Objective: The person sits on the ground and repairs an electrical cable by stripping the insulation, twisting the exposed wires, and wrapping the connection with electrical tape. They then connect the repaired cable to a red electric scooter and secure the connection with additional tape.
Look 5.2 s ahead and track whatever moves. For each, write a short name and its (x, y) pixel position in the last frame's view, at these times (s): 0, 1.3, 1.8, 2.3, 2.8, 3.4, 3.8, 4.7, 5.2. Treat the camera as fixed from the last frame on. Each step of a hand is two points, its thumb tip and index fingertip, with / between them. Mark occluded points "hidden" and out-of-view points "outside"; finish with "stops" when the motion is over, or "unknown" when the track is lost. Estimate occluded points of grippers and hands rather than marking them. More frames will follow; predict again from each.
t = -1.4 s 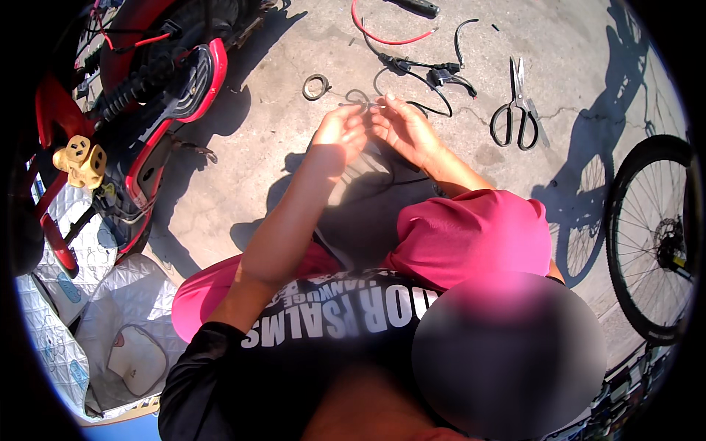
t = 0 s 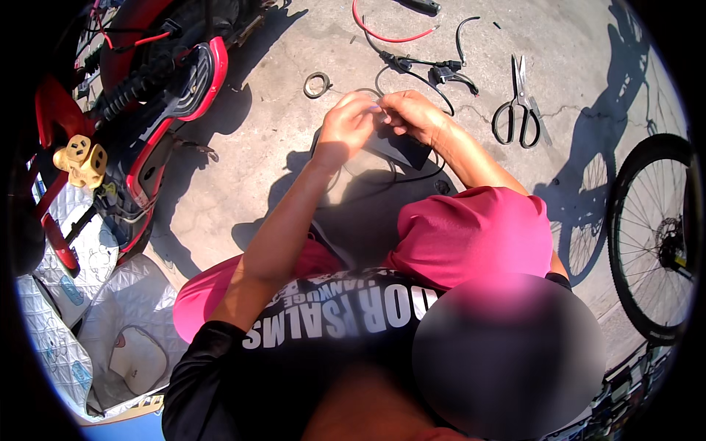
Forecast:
black-handled scissors: (517, 105) (517, 105) (517, 105) (517, 105) (520, 93) (516, 91) (437, 108) (419, 114) (417, 115)
black power cord with stripped wire ends: (379, 107) (373, 101) (376, 101) (375, 98) (371, 84) (386, 84) (391, 83) (392, 84) (389, 88)
left hand: (373, 119)/(376, 108) (367, 109)/(368, 101) (364, 107)/(366, 107) (357, 102)/(366, 102) (361, 92)/(368, 95) (385, 92)/(392, 92) (388, 89)/(393, 91) (388, 95)/(390, 97) (384, 90)/(388, 99)
right hand: (381, 101)/(379, 113) (381, 97)/(376, 105) (380, 104)/(376, 114) (382, 96)/(381, 108) (493, 99)/(510, 97) (506, 109)/(514, 111) (427, 130)/(441, 104) (419, 130)/(425, 105) (412, 129)/(421, 105)

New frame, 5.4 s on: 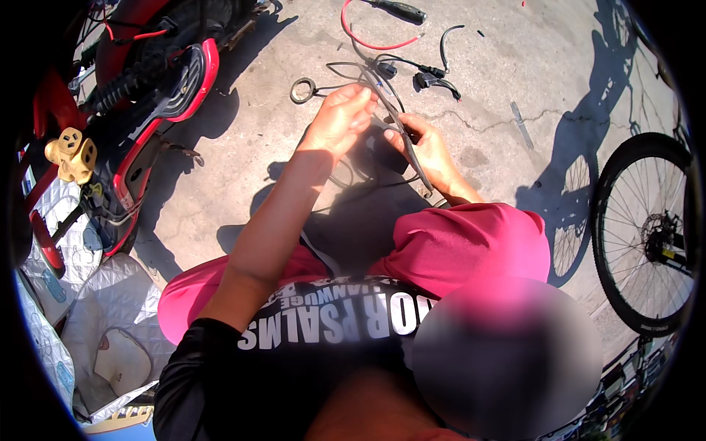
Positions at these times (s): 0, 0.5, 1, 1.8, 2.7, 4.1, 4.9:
black-handled scissors: (398, 121) (404, 116) (400, 118) (398, 125) (477, 96) (478, 105) (478, 105)
black power cord with stripped wire ends: (374, 88) (372, 87) (368, 88) (366, 84) (380, 95) (393, 103) (392, 109)
left hand: (365, 89)/(372, 98) (367, 91)/(372, 93) (375, 98)/(373, 95) (367, 95)/(373, 103) (379, 104)/(379, 105) (385, 109)/(390, 111) (386, 113)/(388, 114)
right hand: (391, 131)/(390, 123) (399, 137)/(412, 115) (399, 135)/(411, 115) (393, 138)/(387, 136) (469, 106)/(485, 101) (398, 112)/(397, 98) (395, 111)/(398, 112)

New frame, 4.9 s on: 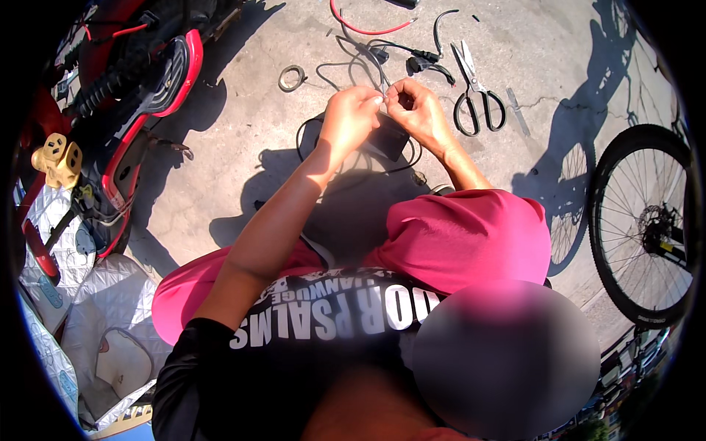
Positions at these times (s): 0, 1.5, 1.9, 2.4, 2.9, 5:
black power cord with stripped wire ends: (385, 95) (387, 96) (386, 90) (389, 99) (384, 90) (359, 98)
left hand: (379, 99)/(381, 100) (382, 98)/(385, 99) (380, 95)/(381, 95) (383, 98)/(384, 94) (385, 97)/(385, 96) (369, 97)/(366, 86)

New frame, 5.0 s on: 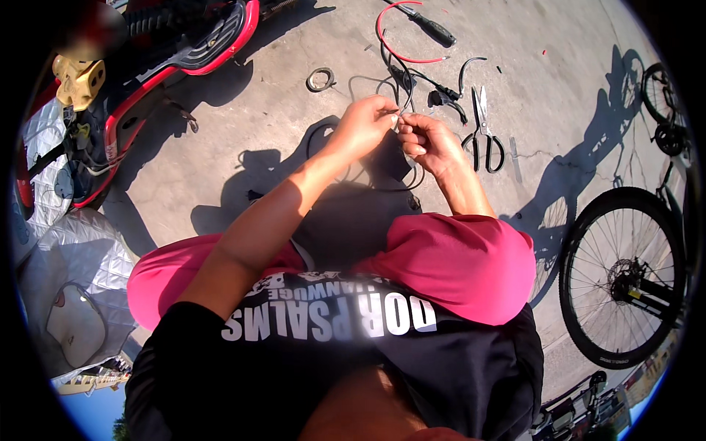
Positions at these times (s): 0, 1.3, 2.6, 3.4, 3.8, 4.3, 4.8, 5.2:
black power cord with stripped wire ends: (400, 114) (396, 99) (431, 134) (340, 207) stops
black charger cable with block connector: (404, 79) (404, 79) (361, 70) outside outside outside outside outside
left hand: (396, 116)/(395, 106) (279, 145)/(276, 140) (351, 68)/(364, 67) outside outside outside outside outside
right hand: (406, 116)/(406, 123) (429, 99)/(431, 105) (430, 113)/(425, 114) outside outside outside outside outside

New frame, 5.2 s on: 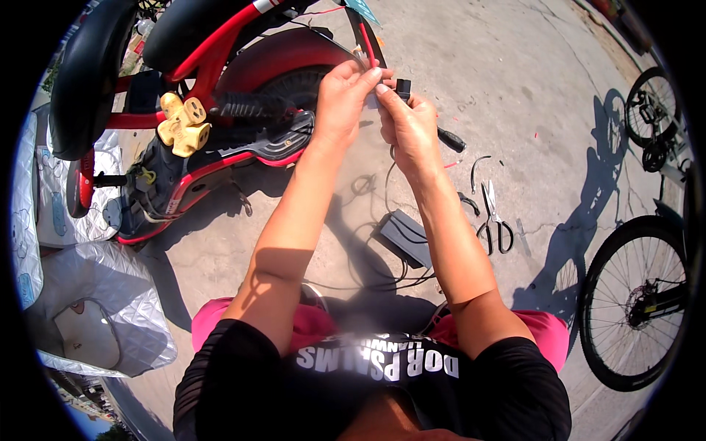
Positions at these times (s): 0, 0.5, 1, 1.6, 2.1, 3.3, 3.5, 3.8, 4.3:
black charger cable with block connector: (403, 89) (413, 86) (409, 88) (377, 99) (381, 87) (375, 97) (376, 93) (382, 164) (349, 119)
left hand: (376, 68)/(381, 64) (378, 94)/(383, 74) (359, 58)/(377, 58) (352, 58)/(373, 57) (375, 77)/(383, 71) (363, 59)/(383, 74) (366, 53)/(385, 72) (371, 58)/(391, 77) (336, 55)/(354, 64)
right hand: (382, 86)/(381, 89) (394, 86)/(391, 89) (399, 94)/(410, 86) (385, 106)/(367, 97) (385, 86)/(372, 106) (372, 97)/(365, 113) (372, 99)/(366, 117) (368, 98)/(364, 111) (322, 202)/(347, 196)

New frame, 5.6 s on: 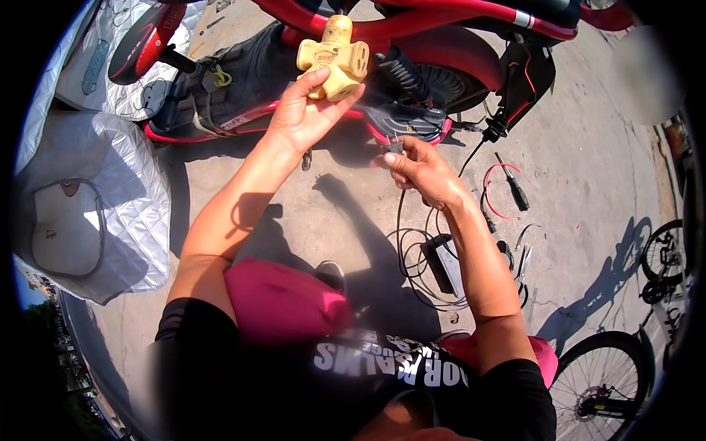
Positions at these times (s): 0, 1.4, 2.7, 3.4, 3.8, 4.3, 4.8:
black power cord with stripped wire ends: (395, 149) (463, 161) (460, 156) (457, 153) (419, 126) (457, 153) (453, 152)
yellow multi-outlet power socket: (332, 62) (338, 60) (335, 62) (328, 61) (346, 66) (331, 61) (332, 61)
left hand: (323, 67)/(340, 58) (318, 75)/(348, 74) (316, 73)/(350, 76) (314, 77)/(341, 79) (335, 78)/(356, 79) (313, 73)/(339, 76) (314, 75)/(341, 77)
right hand: (386, 155)/(379, 144) (360, 122)/(364, 121) (360, 118)/(360, 126) (357, 120)/(353, 125) (362, 116)/(360, 118) (350, 116)/(351, 125) (348, 115)/(354, 117)

